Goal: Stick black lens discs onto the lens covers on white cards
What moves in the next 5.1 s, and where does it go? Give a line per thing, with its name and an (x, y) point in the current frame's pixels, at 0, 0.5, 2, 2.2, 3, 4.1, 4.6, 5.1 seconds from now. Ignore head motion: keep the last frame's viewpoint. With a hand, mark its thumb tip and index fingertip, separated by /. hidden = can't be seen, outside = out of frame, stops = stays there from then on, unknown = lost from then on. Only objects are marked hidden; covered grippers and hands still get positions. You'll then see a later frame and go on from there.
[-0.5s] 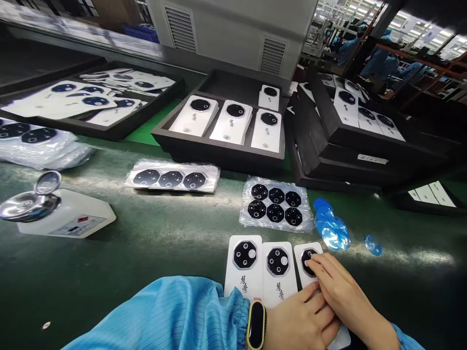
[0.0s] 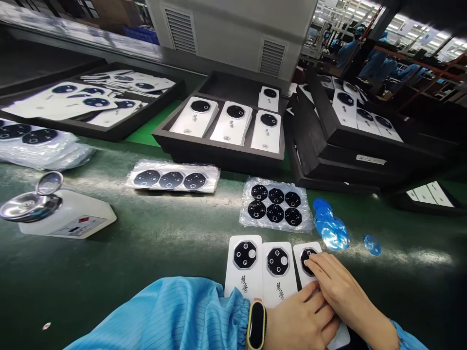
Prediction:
white cleaning wipe: (306, 262) (307, 262) (364, 271) (364, 277) (345, 254) outside outside (384, 281)
white card with black lens disc: (315, 288) (315, 288) (320, 289) (319, 289) (325, 293) hidden hidden (352, 322)
left hand: (338, 343)/(336, 315) (336, 343)/(336, 315) (335, 346)/(337, 313) (335, 345)/(338, 313) (338, 330)/(341, 319) unknown
right hand: (321, 267)/(305, 263) (322, 266)/(305, 265) (353, 261)/(347, 263) (358, 265)/(351, 267) (335, 249)/(332, 255) (430, 324)/(437, 334) (427, 329)/(431, 339) (362, 273)/(360, 278)

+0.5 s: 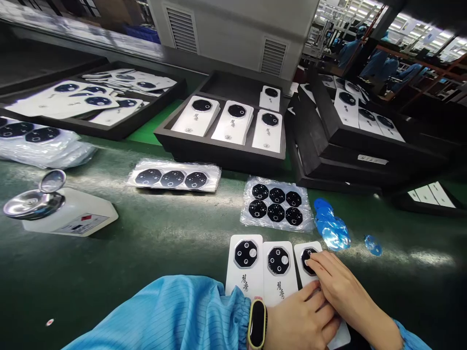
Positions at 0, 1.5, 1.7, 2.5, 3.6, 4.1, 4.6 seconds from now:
white cleaning wipe: (307, 262) (365, 272) (364, 277) (346, 254) outside outside (385, 281)
white card with black lens disc: (316, 287) (320, 289) (320, 289) (326, 293) hidden hidden (353, 322)
left hand: (337, 343)/(336, 315) (336, 346)/(337, 313) (335, 345)/(339, 313) (338, 330)/(342, 319) unknown
right hand: (323, 266)/(306, 265) (354, 261)/(347, 263) (359, 265)/(351, 267) (335, 249)/(333, 255) (431, 324)/(438, 333) (428, 329)/(432, 339) (363, 273)/(361, 278)

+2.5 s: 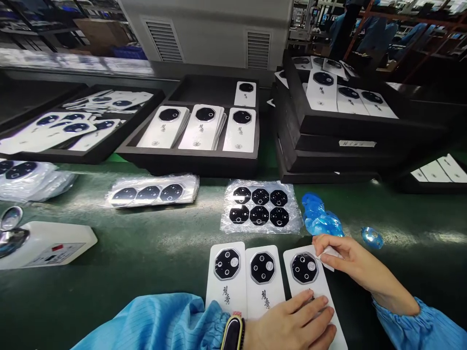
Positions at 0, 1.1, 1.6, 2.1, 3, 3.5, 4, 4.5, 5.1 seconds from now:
white cleaning wipe: (328, 257) outside outside (361, 293) (262, 277) (264, 273) (259, 279) (256, 280) (250, 268)
white card with black lens disc: (312, 300) hidden hidden (331, 337) (303, 273) stops
right hand: (316, 253)/(317, 258) outside outside (335, 285)/(336, 289) (273, 280)/(259, 287) (281, 288)/(255, 279) (270, 288)/(256, 287) (270, 288)/(253, 289) (269, 275)/(246, 277)

